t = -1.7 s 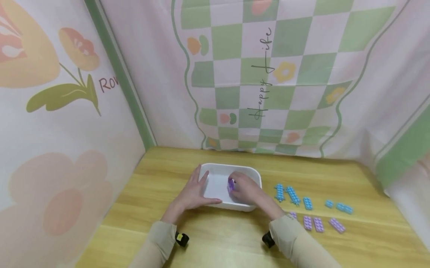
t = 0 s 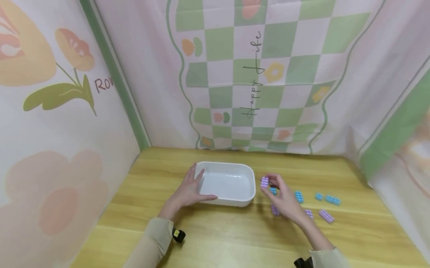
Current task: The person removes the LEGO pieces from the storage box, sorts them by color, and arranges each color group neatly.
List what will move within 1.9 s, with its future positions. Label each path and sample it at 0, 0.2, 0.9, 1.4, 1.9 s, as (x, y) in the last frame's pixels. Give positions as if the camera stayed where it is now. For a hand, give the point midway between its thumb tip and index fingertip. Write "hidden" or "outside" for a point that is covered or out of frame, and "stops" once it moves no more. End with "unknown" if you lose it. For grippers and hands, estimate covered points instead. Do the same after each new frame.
purple LEGO brick: (265, 182) (282, 190) (341, 219) (337, 223) (336, 223)
right hand: (273, 182) (289, 189) (348, 219) (344, 224) (346, 225)

